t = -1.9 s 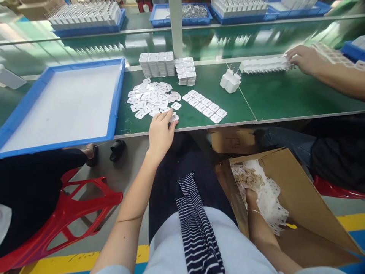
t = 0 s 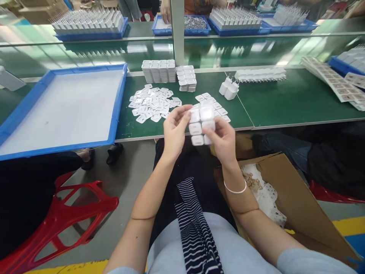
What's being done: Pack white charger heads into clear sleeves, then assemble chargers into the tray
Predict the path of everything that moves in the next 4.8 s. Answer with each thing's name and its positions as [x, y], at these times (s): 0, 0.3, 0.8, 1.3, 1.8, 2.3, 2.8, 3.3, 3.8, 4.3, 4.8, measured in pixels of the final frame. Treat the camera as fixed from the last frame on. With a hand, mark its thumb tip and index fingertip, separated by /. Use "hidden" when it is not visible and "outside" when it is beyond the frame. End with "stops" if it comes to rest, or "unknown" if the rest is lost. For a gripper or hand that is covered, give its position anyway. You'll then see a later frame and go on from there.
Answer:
clear film sheet carrying white faceplates: [202, 125] [205, 140] [197, 170] [202, 149] [196, 160] [207, 146] [202, 152] [197, 145] [204, 145] [202, 149] [206, 143]
small stack of white charger faceplates: hidden hidden hidden [166, 142] [170, 144] [173, 146] [172, 145] [171, 145] [170, 145] [171, 147] [172, 149]
left hand: [192, 113]/[193, 106] [195, 140]/[201, 132] [192, 151]/[194, 152] [164, 152]/[167, 143] [193, 158]/[193, 155] [169, 150]/[170, 145] [191, 158]/[191, 155] [185, 157]/[187, 154] [167, 151]/[168, 146] [179, 153]/[180, 154] [168, 156]/[168, 152]
right hand: [206, 126]/[205, 122] [207, 139]/[205, 138] [199, 159]/[199, 159] [209, 146]/[208, 146] [197, 155]/[197, 155] [215, 142]/[212, 144] [209, 144]/[207, 149] [187, 160]/[189, 150] [204, 145]/[203, 144] [197, 148]/[197, 147] [204, 142]/[203, 141]

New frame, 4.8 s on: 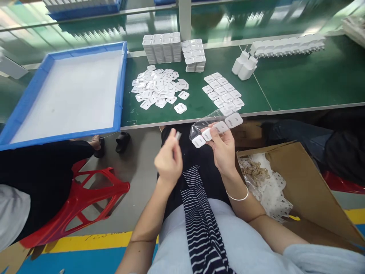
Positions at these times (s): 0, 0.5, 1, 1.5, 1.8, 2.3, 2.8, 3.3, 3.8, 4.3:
clear film sheet carrying white faceplates: [215, 129] [200, 149] [193, 146] [193, 140] [192, 141] [203, 134] [192, 148] [188, 151] [174, 145] [183, 152]
small stack of white charger faceplates: [177, 136] hidden hidden hidden hidden [179, 151] [187, 157] [189, 154] [181, 151] [179, 109]
left hand: [173, 144]/[173, 139] [180, 140]/[185, 142] [184, 140]/[186, 146] [189, 147]/[190, 149] [196, 156]/[192, 153] [176, 146]/[177, 150] [187, 152]/[186, 156] [190, 149]/[188, 155] [179, 152]/[179, 143] [181, 155]/[184, 149]
right hand: [212, 128]/[211, 128] [196, 147]/[195, 146] [205, 151]/[194, 141] [193, 146]/[196, 149] [192, 147]/[198, 148] [213, 132]/[216, 133] [212, 134]/[203, 129] [190, 154]/[192, 152] [186, 146]/[182, 149] [182, 107]/[179, 114]

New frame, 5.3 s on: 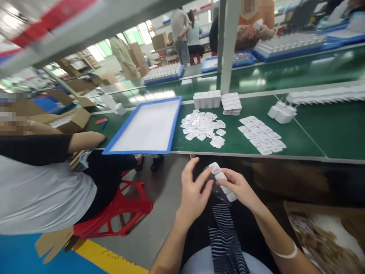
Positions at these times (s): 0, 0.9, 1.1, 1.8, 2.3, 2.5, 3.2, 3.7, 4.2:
clear film sheet carrying white faceplates: [220, 183] [218, 186] [226, 184] [226, 184] [224, 190] [223, 192] [226, 184] [226, 189] [226, 181]
small stack of white charger faceplates: hidden [194, 164] hidden hidden hidden [215, 177] [219, 179] [221, 181] hidden
left hand: [209, 180]/[213, 168] [192, 165]/[196, 168] [211, 178]/[214, 167] [216, 183]/[219, 171] [221, 180]/[224, 179] [212, 173]/[215, 175] [221, 180]/[225, 174] [220, 177]/[222, 178] [216, 182]/[219, 173]
right hand: [216, 180]/[213, 175] [216, 185]/[218, 187] [218, 184]/[220, 182] [221, 183]/[219, 182] [221, 186]/[220, 187] [222, 186]/[221, 188] [224, 185]/[222, 180] [226, 189]/[224, 187] [224, 183]/[226, 181]

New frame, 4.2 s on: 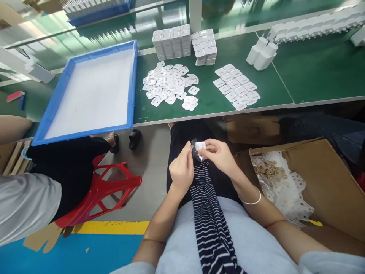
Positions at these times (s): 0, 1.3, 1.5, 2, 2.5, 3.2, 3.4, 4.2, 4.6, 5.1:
clear film sheet carrying white faceplates: [198, 150] [207, 146] [211, 146] hidden hidden hidden hidden hidden hidden hidden
small stack of white charger faceplates: hidden [165, 113] [169, 110] [169, 110] [170, 108] stops
clear film sheet carrying white faceplates: [238, 84] [238, 84] [238, 84] [238, 84] [238, 84] [234, 77] [239, 63] [227, 132] [216, 125] [222, 127]
left hand: [188, 153]/[191, 143] [163, 117]/[166, 111] [172, 109]/[176, 103] [174, 114]/[177, 102] [180, 109]/[178, 101] [181, 101]/[180, 92] [212, 94]/[209, 79] [220, 122]/[230, 103] [213, 123]/[208, 106] [214, 129]/[208, 117]
right hand: [197, 152]/[199, 149] [217, 140]/[218, 140] [220, 140]/[220, 140] unknown

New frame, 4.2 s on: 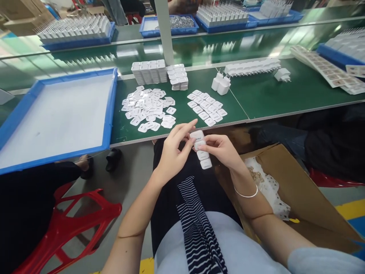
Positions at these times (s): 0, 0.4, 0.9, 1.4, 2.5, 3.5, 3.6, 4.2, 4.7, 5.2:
clear film sheet carrying white faceplates: [201, 148] [192, 143] [196, 144] [197, 154] [200, 162] [197, 166] [196, 168] [190, 165] [193, 165] [192, 169]
small stack of white charger faceplates: hidden hidden hidden hidden hidden hidden hidden [163, 153] [184, 160] [174, 158]
left hand: [195, 140]/[200, 124] [190, 141]/[183, 126] [191, 146]/[185, 136] [187, 149]/[192, 141] [195, 155]/[197, 144] [188, 162]/[190, 152] [191, 163]/[194, 154] [159, 152]/[165, 151] [182, 166]/[185, 154] [190, 165]/[191, 156]
right hand: [197, 148]/[196, 147] [191, 148]/[189, 144] [196, 149]/[194, 130] [194, 158]/[196, 148] [190, 163]/[190, 159] [193, 166]/[191, 165] [191, 166]/[189, 166] [192, 163]/[193, 164] [191, 165]/[191, 160] [188, 168]/[189, 166]

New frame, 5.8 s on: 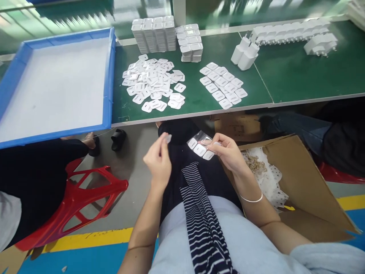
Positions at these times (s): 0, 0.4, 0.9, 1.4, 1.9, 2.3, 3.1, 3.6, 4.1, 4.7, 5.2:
small stack of white charger faceplates: [168, 139] [167, 138] [166, 137] [194, 144] [178, 144] [180, 145] [185, 146] [187, 147] [189, 148] [183, 147] [188, 149]
left hand: [168, 142]/[169, 134] [193, 150]/[195, 142] [167, 138]/[173, 137] [195, 151]/[197, 140] [176, 141]/[180, 139] [191, 154]/[196, 140] [183, 143]/[188, 141] [192, 150]/[194, 143] [190, 147]/[192, 142] [184, 146]/[187, 140] [188, 148]/[190, 142]
right hand: [206, 147]/[214, 148] [203, 148]/[212, 150] [212, 145]/[223, 147] [202, 145]/[204, 145] [202, 143]/[205, 144] [202, 139]/[205, 141] [198, 142]/[200, 144] [195, 147]/[196, 146] [192, 156]/[190, 144] [191, 153]/[184, 150] [193, 149]/[192, 150]

